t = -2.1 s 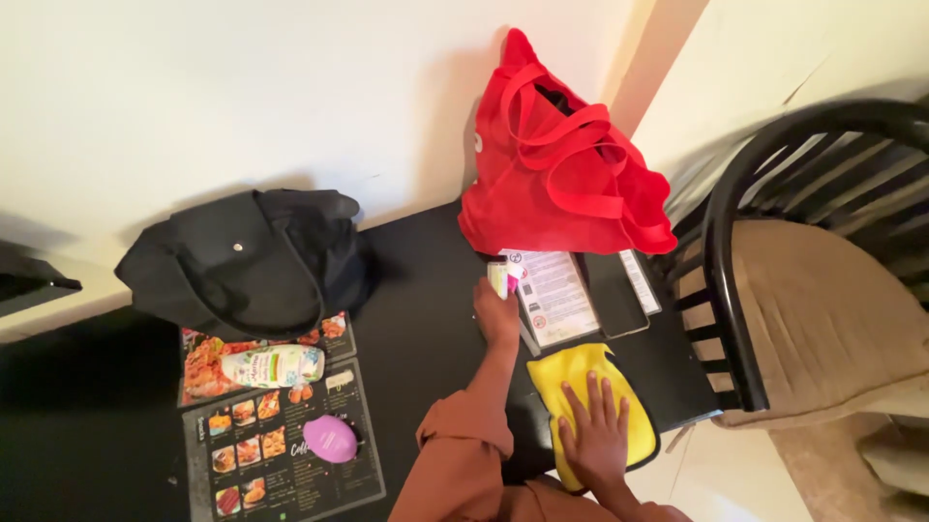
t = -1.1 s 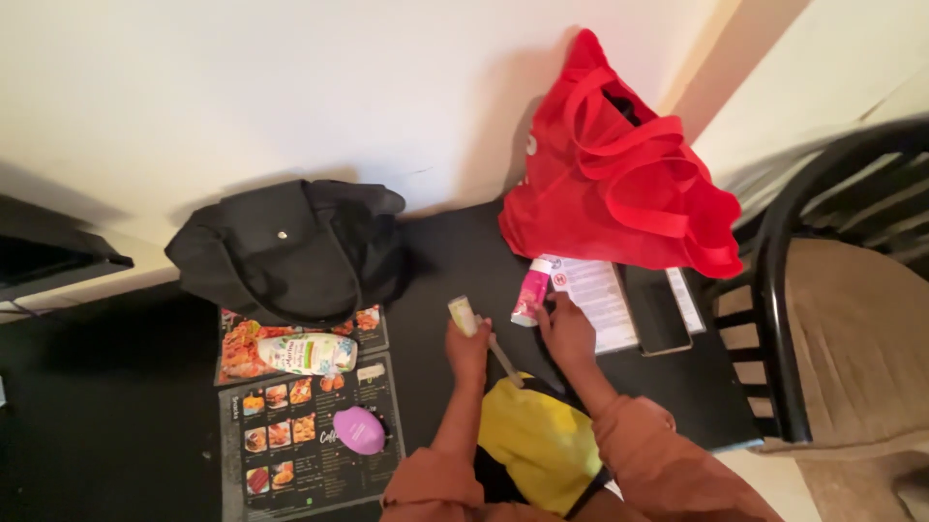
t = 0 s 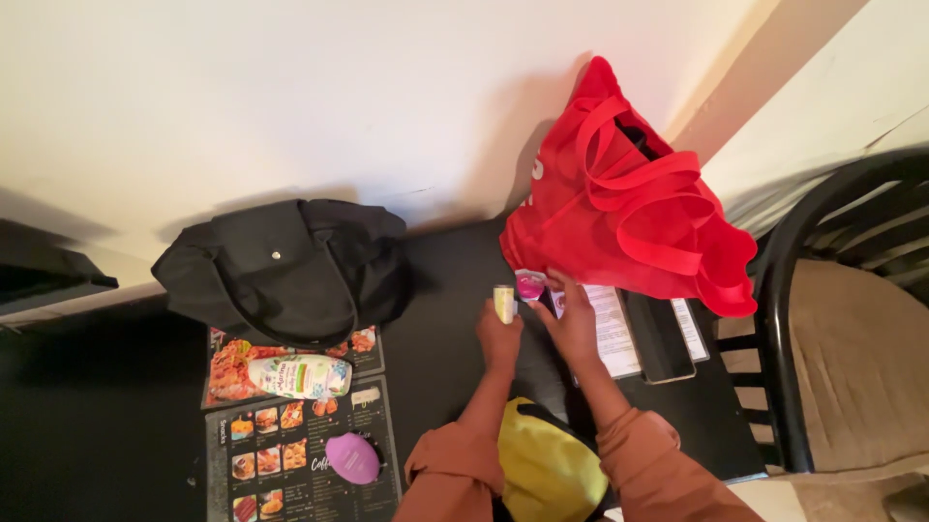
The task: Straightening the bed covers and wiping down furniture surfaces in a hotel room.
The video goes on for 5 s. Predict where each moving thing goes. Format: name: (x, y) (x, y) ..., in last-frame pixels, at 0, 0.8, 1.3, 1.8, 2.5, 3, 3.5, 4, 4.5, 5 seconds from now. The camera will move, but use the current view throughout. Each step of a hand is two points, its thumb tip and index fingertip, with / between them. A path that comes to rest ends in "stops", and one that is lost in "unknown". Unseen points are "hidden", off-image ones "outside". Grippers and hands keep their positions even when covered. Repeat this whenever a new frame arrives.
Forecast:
yellow cleaning cloth: (550, 458) (550, 458) (550, 458) (550, 458) (550, 458) (550, 458) (550, 458) (550, 458) (500, 438) (418, 363)
small pale bottle with white cap: (504, 303) (497, 305) (494, 297) (497, 298) (548, 330) stops
gray nail file: (550, 349) (521, 324) (550, 305) (533, 310) (486, 304) stops
white lotion bottle: (300, 376) (300, 376) (300, 376) (300, 376) (300, 376) (332, 386) (444, 289) (475, 261) (540, 292) (540, 292)
purple oval hairbrush: (353, 458) (353, 458) (353, 458) (353, 458) (353, 458) (388, 473) (528, 384) (516, 333) (502, 319) (556, 372)
left hand: (517, 314)/(500, 306) (513, 316)/(495, 311) (495, 320)/(488, 291) (507, 306)/(490, 281) (346, 413)/(321, 412) (348, 365)/(313, 361) (457, 296)/(438, 273) (474, 277)/(457, 248) (482, 437)/(478, 399) (349, 414)/(351, 405)
right hand: (532, 300)/(550, 271) (527, 342)/(534, 330) (549, 334)/(564, 327) (523, 355)/(536, 322) (531, 386)/(536, 351) (406, 492)/(411, 440) (537, 400)/(526, 372) (514, 353)/(538, 321) (490, 364)/(517, 316) (408, 383)/(402, 339)

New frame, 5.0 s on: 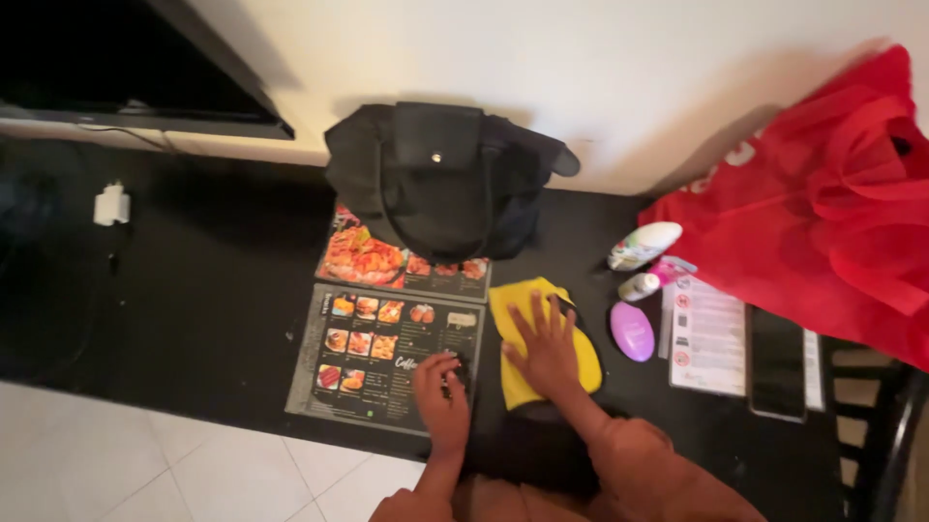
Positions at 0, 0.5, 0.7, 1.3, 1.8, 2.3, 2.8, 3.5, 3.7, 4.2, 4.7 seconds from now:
yellow cleaning cloth: (543, 348) (495, 381) (540, 348) (571, 264) (407, 382) (408, 343) (473, 359) (588, 386) (599, 362) (469, 424) (415, 437)
black handbag: (441, 178) (441, 178) (432, 213) (418, 323) outside outside (387, 504) (535, 251) (540, 246) (602, 216) (602, 216)
left hand: (452, 370)/(455, 362) (474, 205)/(464, 161) (467, 202)/(451, 140) (388, 391)/(391, 359) outside outside outside (590, 256)/(594, 233) (602, 251)/(607, 213) (466, 440)/(449, 416) (430, 472)/(405, 445)
right hand: (505, 354)/(512, 311) (486, 384)/(480, 354) (521, 347)/(531, 314) (547, 261)/(552, 228) (420, 373)/(397, 348) (419, 321)/(404, 297) (480, 405)/(472, 375) (558, 372)/(564, 342) (559, 340)/(564, 307) (449, 428)/(432, 396) (421, 412)/(416, 374)

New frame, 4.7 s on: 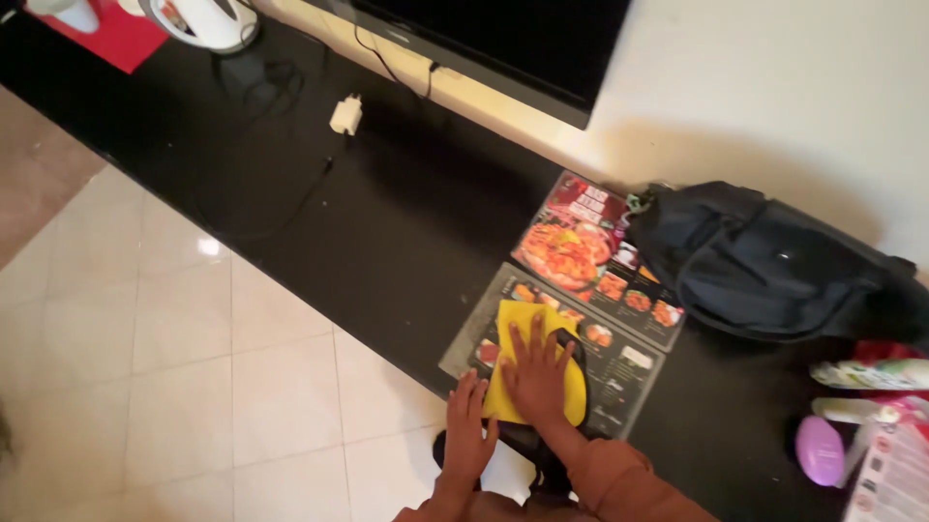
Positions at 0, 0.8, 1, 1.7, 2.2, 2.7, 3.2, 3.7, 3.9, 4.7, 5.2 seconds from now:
yellow cleaning cloth: (534, 365) (567, 258) (489, 206) (334, 274) (420, 226) (374, 124) (335, 156) (433, 231) (475, 240) (425, 151) (355, 115)
white charger with black cable: (345, 116) (345, 116) (345, 116) (345, 116) (261, 72) (272, 55) (248, 14) (267, 24) (267, 24) (231, 55) (226, 64)
left hand: (492, 414)/(481, 379) (426, 381)/(438, 359) (402, 345)/(413, 331) (300, 238)/(300, 224) (313, 143)/(314, 132) (319, 131)/(324, 109) (300, 106)/(306, 82) (313, 108)/(321, 88) (311, 106)/(319, 82) (280, 124)/(283, 99) (260, 128)/(264, 101)
right hand: (504, 358)/(515, 323) (543, 237)/(567, 216) (469, 194)/(486, 168) (329, 271)/(323, 248) (406, 212)/(429, 192) (349, 116)/(366, 90) (302, 150)/(315, 130) (425, 231)/(438, 216) (463, 225)/(487, 209) (406, 138)/(423, 116) (329, 115)/(337, 86)

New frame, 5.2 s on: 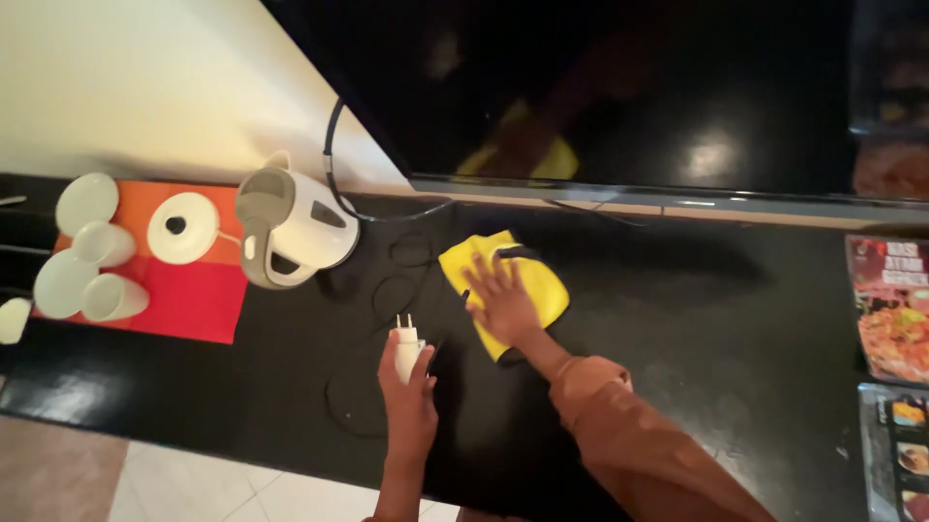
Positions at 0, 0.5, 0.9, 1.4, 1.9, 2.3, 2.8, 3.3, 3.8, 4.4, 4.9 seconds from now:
yellow cleaning cloth: (504, 293) (468, 454) (603, 450) (578, 472) (480, 446) (496, 476) (548, 364) (420, 512) (504, 488) (434, 439) (515, 307)
white charger with black cable: (408, 352) (474, 331) (554, 328) (626, 312) (798, 352) stops
left hand: (426, 379)/(428, 349) (485, 364)/(495, 337) (559, 356)/(569, 331) (625, 339)/(640, 317) (423, 329)/(401, 310) (446, 351)/(443, 344) (588, 426)/(579, 392) (567, 430)/(545, 390) outside/(461, 496) (452, 494)/(456, 481) (436, 476)/(440, 468)
right hand: (468, 304)/(465, 266) (445, 462)/(438, 418) (562, 449)/(561, 423) (521, 473)/(527, 447) (456, 482)/(443, 465) (460, 513)/(446, 484) (512, 369)/(523, 334) outside/(390, 504) (478, 512)/(471, 463) (423, 459)/(407, 432) (481, 323)/(488, 288)

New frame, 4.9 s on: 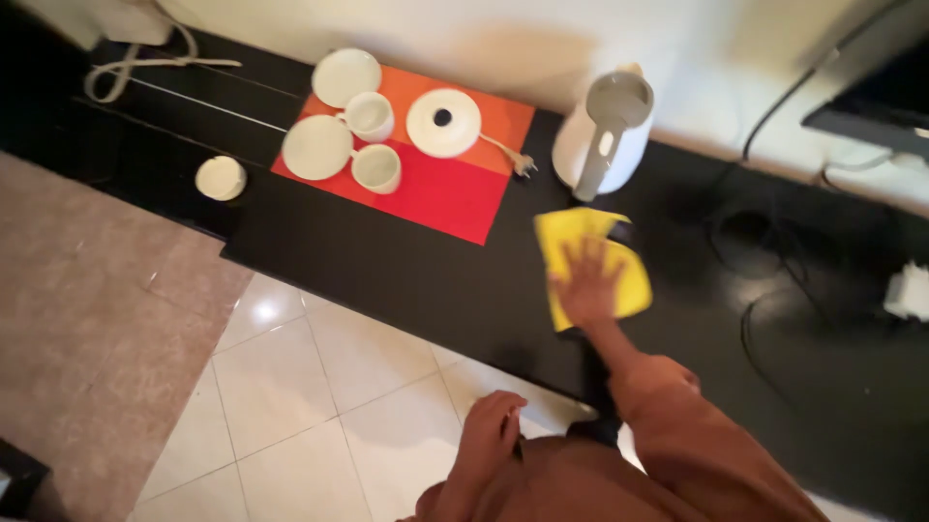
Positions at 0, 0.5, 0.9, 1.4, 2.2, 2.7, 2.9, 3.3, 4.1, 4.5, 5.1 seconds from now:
yellow cleaning cloth: (591, 267) (554, 376) (719, 445) (801, 490) outside outside outside outside (766, 429) (663, 418) (559, 367)
left hand: (518, 413)/(523, 406) (548, 402)/(552, 388) (675, 488)/(707, 454) (747, 502)/(783, 479) outside/(920, 516) outside outside outside outside/(713, 507) (700, 520)/(680, 492) (579, 426)/(553, 393)
right hand: (552, 279)/(566, 245) (547, 379)/(542, 351) (679, 465)/(696, 435) (769, 506)/(781, 479) outside outside outside outside (746, 460)/(753, 417) (662, 455)/(653, 419) (556, 396)/(549, 359)

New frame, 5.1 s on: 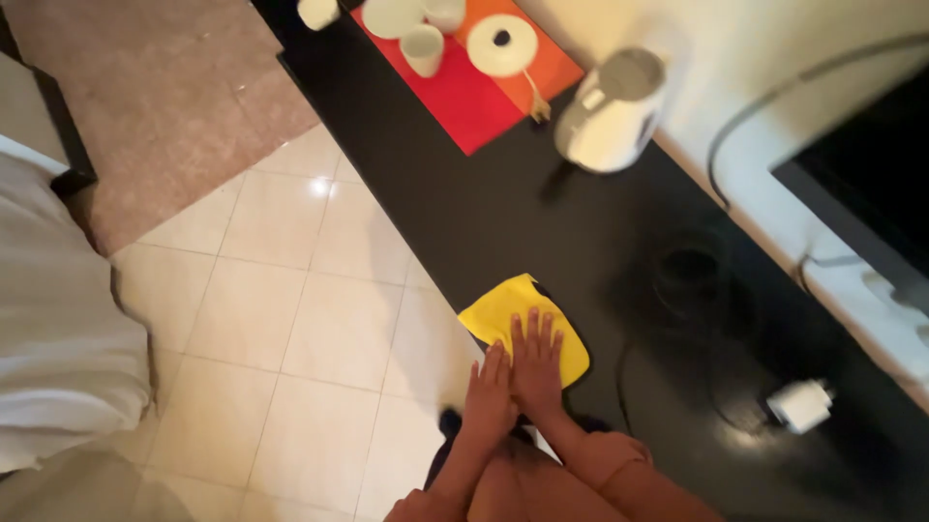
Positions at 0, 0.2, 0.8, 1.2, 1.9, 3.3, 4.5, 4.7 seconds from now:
yellow cleaning cloth: (524, 329) (503, 295) (422, 220) (384, 178) (462, 219) (365, 101) (378, 119) (381, 116)
white saucer: (392, 13) (392, 13) (392, 13) (392, 13) (392, 13) (389, 2) (429, 18) (430, 11)
left hand: (510, 396)/(505, 353) (483, 355)/(484, 313) (414, 273)/(410, 237) (379, 231)/(375, 206) (357, 107)/(368, 101) (408, 80)/(413, 78) (437, 83)/(444, 86) (437, 81)/(443, 82)
right hand: (506, 352)/(520, 315) (486, 313)/(499, 278) (410, 239)/(418, 204) (368, 200)/(377, 165) (440, 217)/(461, 200) (364, 105)/(373, 91) (369, 119)/(376, 121) (373, 115)/(378, 116)

